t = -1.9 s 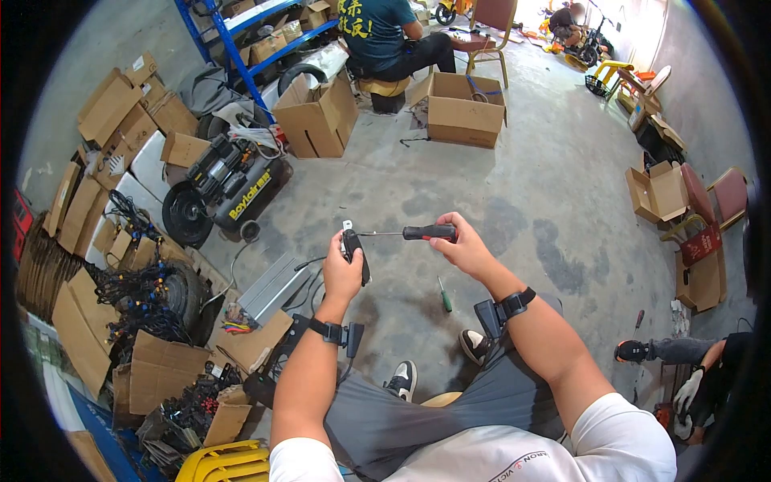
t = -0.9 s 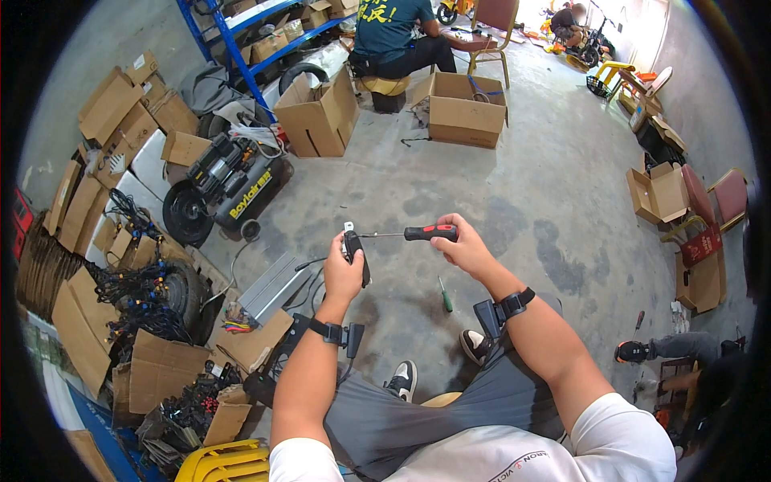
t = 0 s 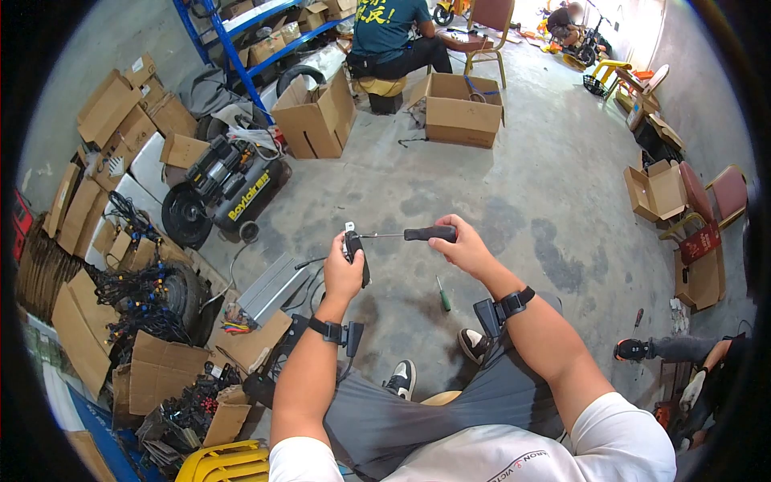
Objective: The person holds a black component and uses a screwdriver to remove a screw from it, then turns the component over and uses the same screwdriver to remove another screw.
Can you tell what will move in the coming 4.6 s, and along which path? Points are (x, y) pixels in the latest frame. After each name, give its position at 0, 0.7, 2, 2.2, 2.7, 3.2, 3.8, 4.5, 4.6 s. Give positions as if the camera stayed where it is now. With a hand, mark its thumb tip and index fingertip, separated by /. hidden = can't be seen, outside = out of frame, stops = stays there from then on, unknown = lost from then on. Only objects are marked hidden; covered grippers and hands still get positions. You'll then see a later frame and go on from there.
left hand: (359, 251)/(347, 234) (361, 253)/(348, 235) (359, 252)/(346, 235) (359, 252)/(347, 234) (358, 251)/(347, 235) (342, 242)/(331, 229) stops
right hand: (432, 233)/(437, 230) (432, 235)/(438, 232) (433, 229)/(433, 231) (433, 229)/(440, 235) (433, 232)/(439, 230) (437, 227)/(440, 222) (434, 236)/(438, 229) (427, 248)/(432, 229) (424, 254)/(429, 232)

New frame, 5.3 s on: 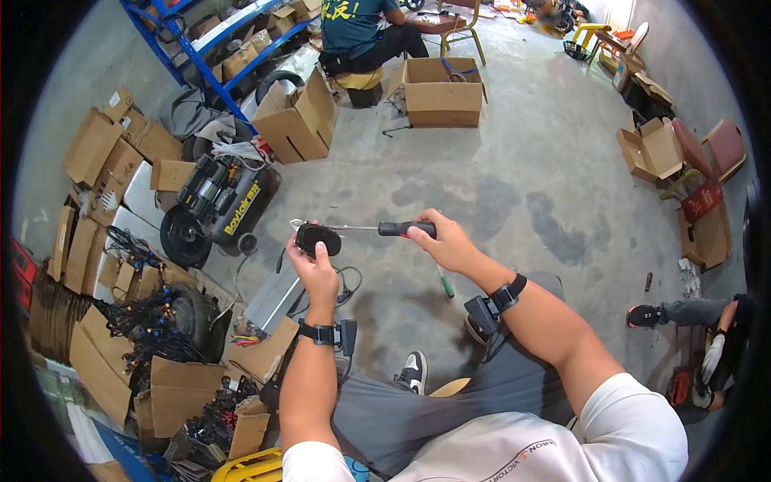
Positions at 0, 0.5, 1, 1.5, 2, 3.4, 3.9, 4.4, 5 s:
black component with metal brackets: (318, 239) (311, 241) (315, 241) (319, 242) (323, 243) (328, 254) (341, 262) (335, 245) (337, 244)
red and black screwdriver: (388, 229) (383, 234) (386, 233) (389, 232) (390, 233) (395, 237) (399, 233) (408, 214) (410, 211)
left hand: (321, 243)/(300, 230) (315, 245)/(294, 232) (320, 245)/(301, 232) (322, 246)/(304, 234) (327, 247)/(312, 234) (331, 265)/(322, 255) (333, 260)/(311, 250) (328, 250)/(316, 247) (325, 248)/(326, 243)
right hand: (409, 235)/(420, 231) (405, 240)/(410, 236) (408, 229)/(413, 241) (412, 225)/(415, 236) (410, 237)/(417, 233) (406, 231)/(413, 231) (409, 227)/(417, 228) (423, 209)/(426, 211) (426, 207)/(429, 209)

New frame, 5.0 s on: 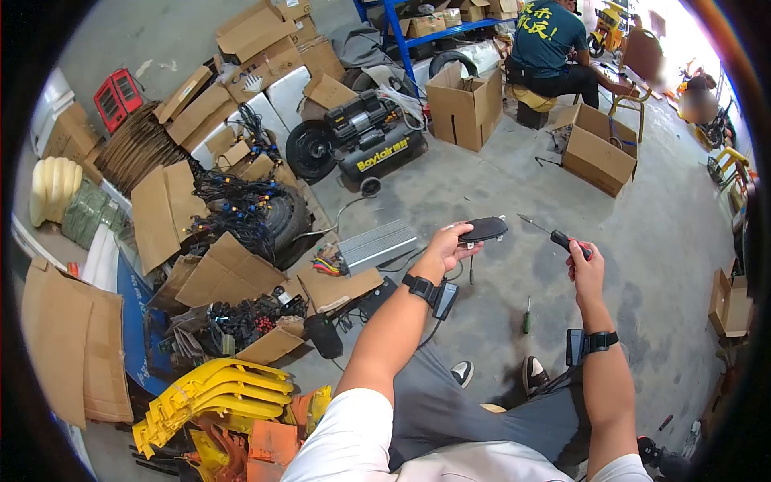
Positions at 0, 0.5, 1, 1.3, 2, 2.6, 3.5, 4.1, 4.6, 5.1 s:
black component with metal brackets: (482, 230) (489, 231) (485, 216) (489, 233) (488, 234) (485, 228) (484, 234) (485, 242) stops
red and black screwdriver: (558, 237) (561, 228) (554, 231) (550, 234) (545, 238) (539, 241) (538, 245) (532, 252) stops
left hand: (471, 227)/(472, 224) (478, 233)/(477, 222) (478, 228)/(481, 204) (487, 240)/(490, 212) (490, 232)/(489, 220) (485, 236)/(481, 213) (484, 240)/(481, 218) (481, 251)/(482, 228) (484, 255)/(486, 219) (484, 254)/(486, 218)
right hand: (573, 241)/(572, 245) (578, 238)/(574, 238) (578, 240)/(570, 237) (574, 242)/(566, 239) (566, 246)/(561, 242) (556, 253)/(557, 246) (551, 258)/(558, 246) (544, 269)/(555, 252) (548, 266)/(558, 254) (550, 262)/(557, 257)

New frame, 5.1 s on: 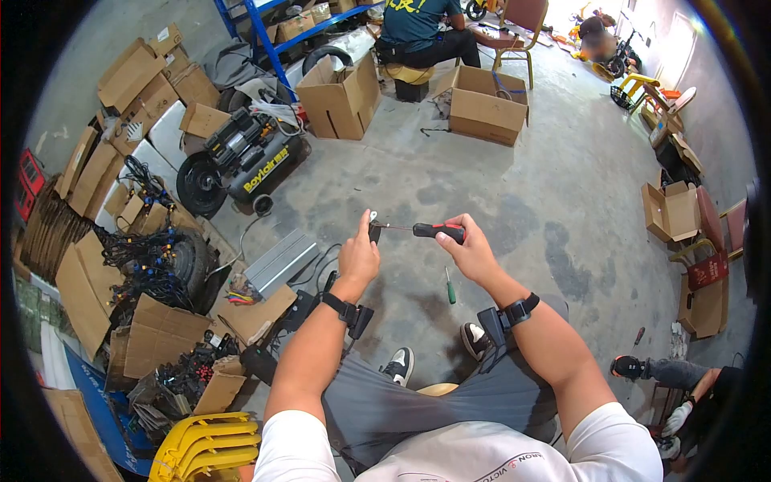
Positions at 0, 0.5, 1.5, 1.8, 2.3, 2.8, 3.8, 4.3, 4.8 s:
black component with metal brackets: (375, 231) (363, 229) (364, 231) (357, 225) (353, 220) (353, 227) (355, 226) stops
red and black screwdriver: (423, 230) (431, 212) (422, 221) (415, 224) (420, 225) (419, 217) (417, 220) (411, 224) (418, 224)
left hand: (372, 244)/(364, 209) (363, 226)/(354, 214) (368, 220)/(365, 213) (363, 219)/(361, 211) (361, 221)/(354, 206) (346, 214)/(345, 206) (348, 212)/(348, 201) (351, 213)/(342, 198) (354, 215)/(346, 196)
right hand: (439, 235)/(447, 227) (449, 224)/(457, 213) (441, 234)/(449, 219) (438, 243)/(446, 220) (448, 222)/(447, 243) (448, 219)/(445, 214) (442, 228)/(442, 219) (436, 248)/(438, 221) (442, 233)/(449, 227)

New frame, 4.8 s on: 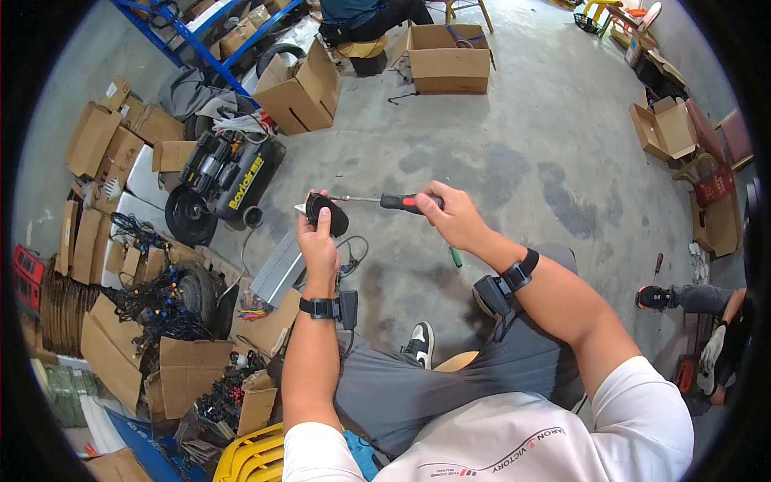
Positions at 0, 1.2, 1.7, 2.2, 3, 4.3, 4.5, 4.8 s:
left hand: (325, 208)/(314, 192) (301, 210)/(301, 204) stops
right hand: (416, 204)/(424, 196) (413, 208)/(423, 204) (412, 208)/(421, 206) (412, 210)/(422, 206) (412, 213)/(421, 206) (410, 219)/(420, 206) stops

